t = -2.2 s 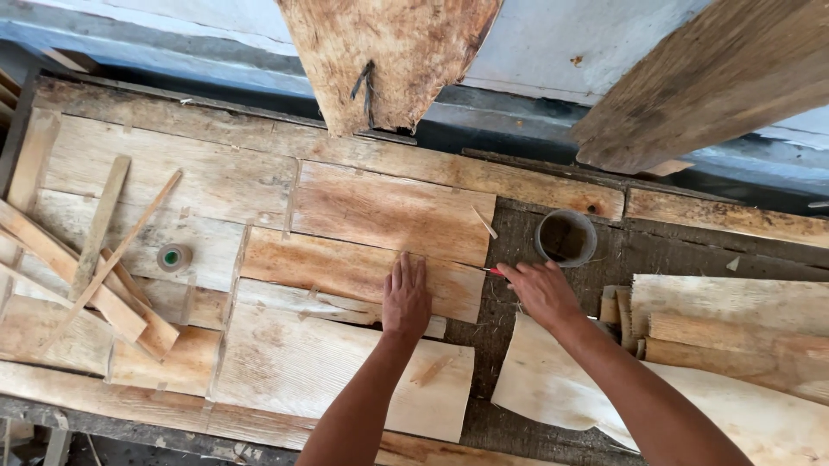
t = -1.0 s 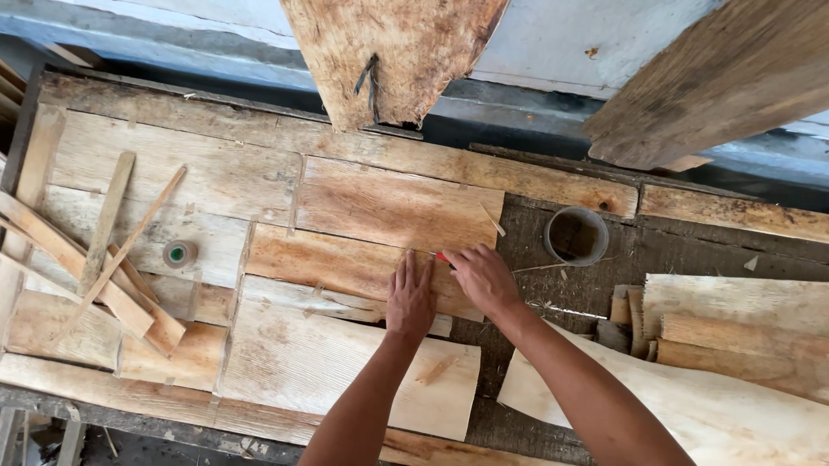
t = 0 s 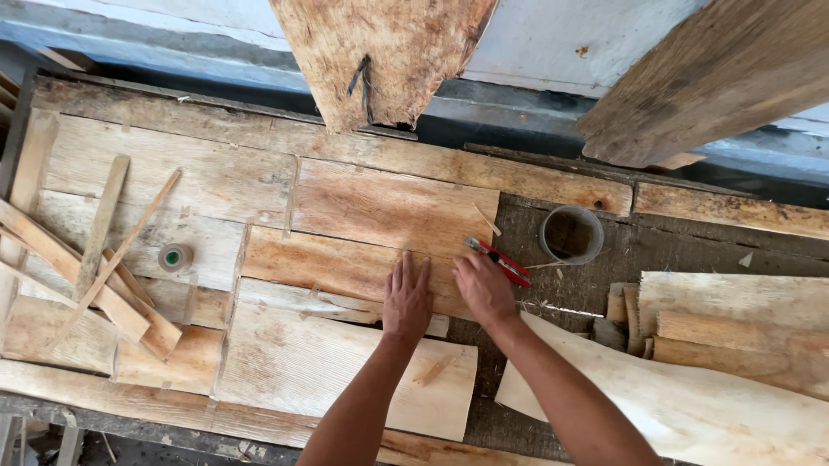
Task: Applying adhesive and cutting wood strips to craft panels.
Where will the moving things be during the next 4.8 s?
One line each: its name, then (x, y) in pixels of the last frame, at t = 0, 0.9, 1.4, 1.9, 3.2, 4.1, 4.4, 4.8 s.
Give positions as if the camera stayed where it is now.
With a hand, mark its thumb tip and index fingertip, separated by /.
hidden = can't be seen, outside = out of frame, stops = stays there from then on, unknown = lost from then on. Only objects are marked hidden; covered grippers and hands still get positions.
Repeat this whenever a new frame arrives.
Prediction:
thin veneer sliver: (444, 256) (440, 258) (439, 258) (447, 238) (443, 245) (517, 174) hidden hidden
right hand: (456, 272)/(459, 260) (450, 265)/(453, 264) (452, 263)/(454, 263) (459, 244)/(464, 245) (440, 260)/(443, 262) (513, 175)/(511, 170) (503, 178)/(512, 164) (488, 270)/(500, 260)

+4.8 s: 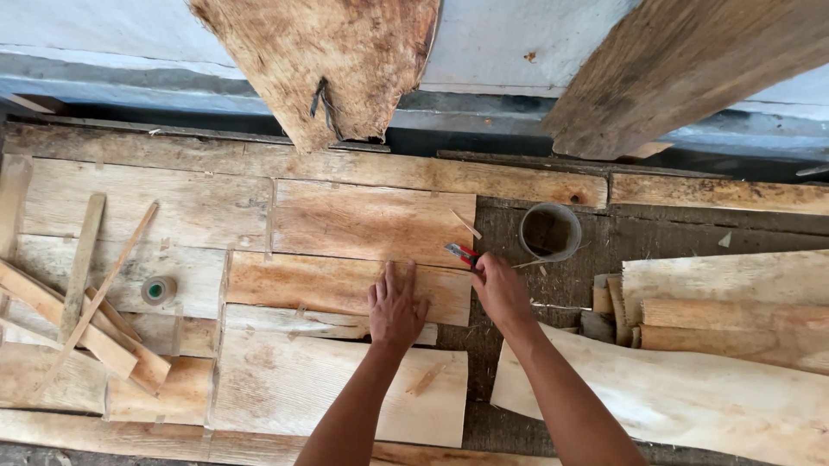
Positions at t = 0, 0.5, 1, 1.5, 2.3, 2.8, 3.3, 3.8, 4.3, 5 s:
left hand: (425, 297)/(409, 259) (437, 301)/(409, 259) (419, 302)/(409, 262) (415, 304)/(408, 267) (402, 305)/(403, 282) (402, 305)/(402, 282) (395, 306)/(403, 284) (394, 305)/(402, 285) (388, 300)/(398, 285) (396, 376)/(399, 364)
right hand: (469, 276)/(480, 265) (461, 301)/(473, 281) (454, 327)/(457, 283) (454, 324)/(459, 289) (457, 326)/(456, 291) (454, 324)/(450, 296) (432, 329)/(434, 303) (438, 326)/(440, 307) (411, 379)/(417, 345) (429, 392)/(429, 377)

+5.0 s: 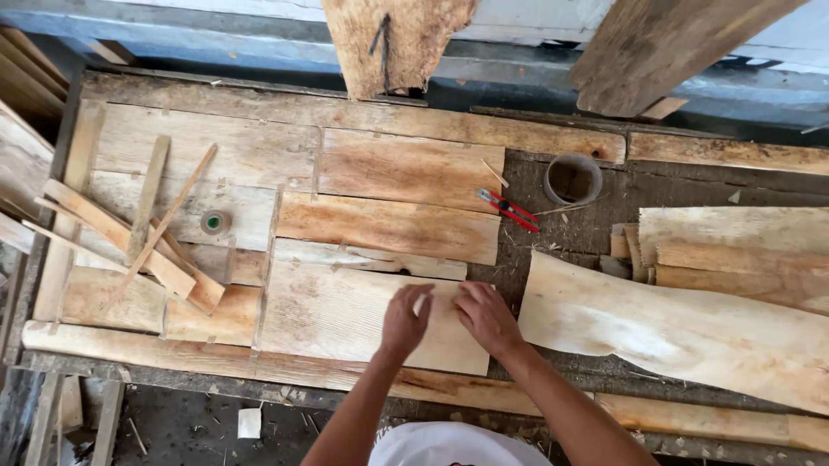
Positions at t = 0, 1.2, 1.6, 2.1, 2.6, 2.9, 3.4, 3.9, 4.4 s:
brown paper tape strip: hidden (463, 313) (489, 286) (545, 215) (547, 191) (553, 182) (554, 181) (548, 186) hidden
left hand: (428, 295)/(431, 285) (463, 318)/(470, 316) (491, 287)/(490, 288) (547, 212)/(546, 215) (555, 181)/(544, 183) (570, 170)/(564, 168) (566, 172)/(555, 164) (564, 177)/(551, 164) (476, 216)/(478, 214)
right hand: (457, 313)/(457, 300) (469, 317)/(471, 312) (510, 279)/(508, 273) (573, 196)/(579, 182) (570, 172)/(619, 146) (584, 170)/(617, 161) (576, 170)/(607, 162) (562, 172)/(626, 158) (567, 171)/(577, 165)

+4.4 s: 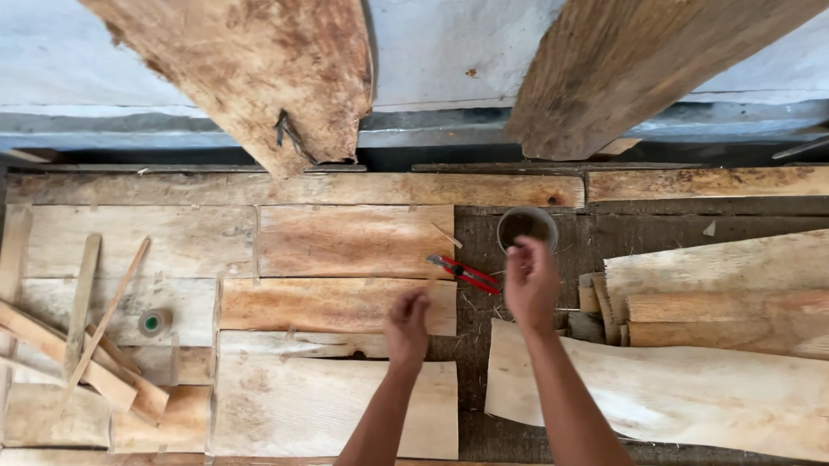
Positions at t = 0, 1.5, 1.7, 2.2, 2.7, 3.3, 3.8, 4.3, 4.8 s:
left hand: (425, 299)/(428, 295) (406, 301)/(410, 307) (407, 299)/(411, 302) (408, 300)/(411, 305) (409, 300)/(411, 306) (408, 298)/(411, 307) (411, 302)/(410, 310) (412, 303)/(409, 303) (407, 315)/(405, 312)
right hand: (510, 249)/(522, 240) (413, 279)/(430, 289) (406, 286)/(426, 288) (409, 282)/(425, 287) (405, 286)/(424, 286) (405, 288)/(424, 287) (403, 291)/(425, 289) (403, 293)/(432, 277) (403, 293)/(432, 279)

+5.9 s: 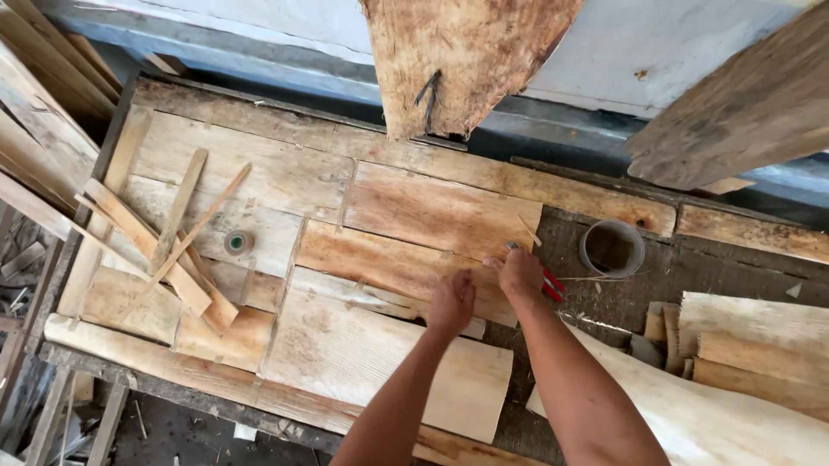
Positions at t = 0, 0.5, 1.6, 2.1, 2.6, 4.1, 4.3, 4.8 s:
brown paper tape strip: hidden (434, 285) (576, 278) (620, 234) (618, 229) (402, 301) stops
left hand: (471, 279)/(469, 270) (426, 278)/(429, 277) (563, 282)/(557, 285) (612, 237)/(605, 228) (617, 229)/(608, 219) (395, 316)/(397, 315) stops
right hand: (482, 261)/(506, 264) (500, 259)/(505, 264) (589, 277)/(587, 281) (636, 236)/(655, 230) (612, 233)/(671, 229) (424, 338)/(430, 331) (424, 338)/(431, 332) (406, 327)/(415, 302)

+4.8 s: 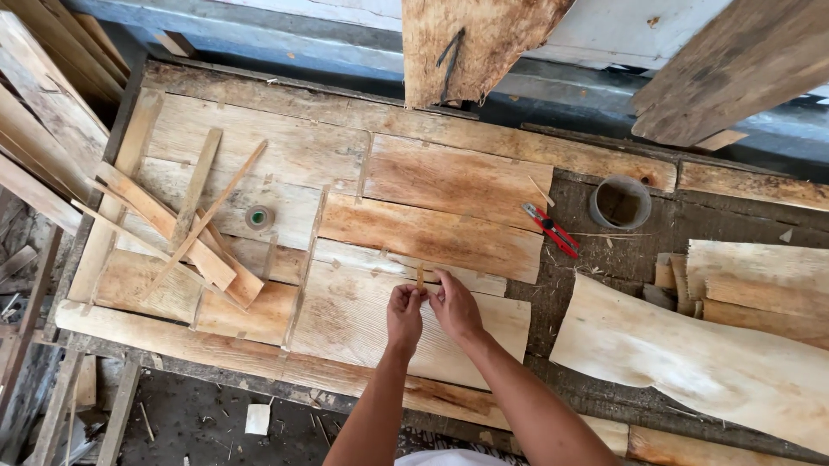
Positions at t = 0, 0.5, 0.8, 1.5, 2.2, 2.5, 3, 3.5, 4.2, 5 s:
brown paper tape strip: (420, 278) (417, 277) (417, 275) (416, 277) (453, 290) stops
left hand: (417, 291)/(418, 290) (413, 289)/(416, 288) (414, 289)/(416, 288) (412, 289)/(414, 289) (448, 303)/(448, 304) (454, 301)/(456, 307) stops
right hand: (430, 298)/(436, 274) (433, 291)/(436, 267) (435, 282)/(442, 270) (474, 282)/(479, 284) (470, 283)/(473, 286) (468, 282)/(472, 285) (466, 282)/(472, 285) (460, 282)/(470, 286) (455, 286)/(473, 290) (450, 290)/(474, 289)

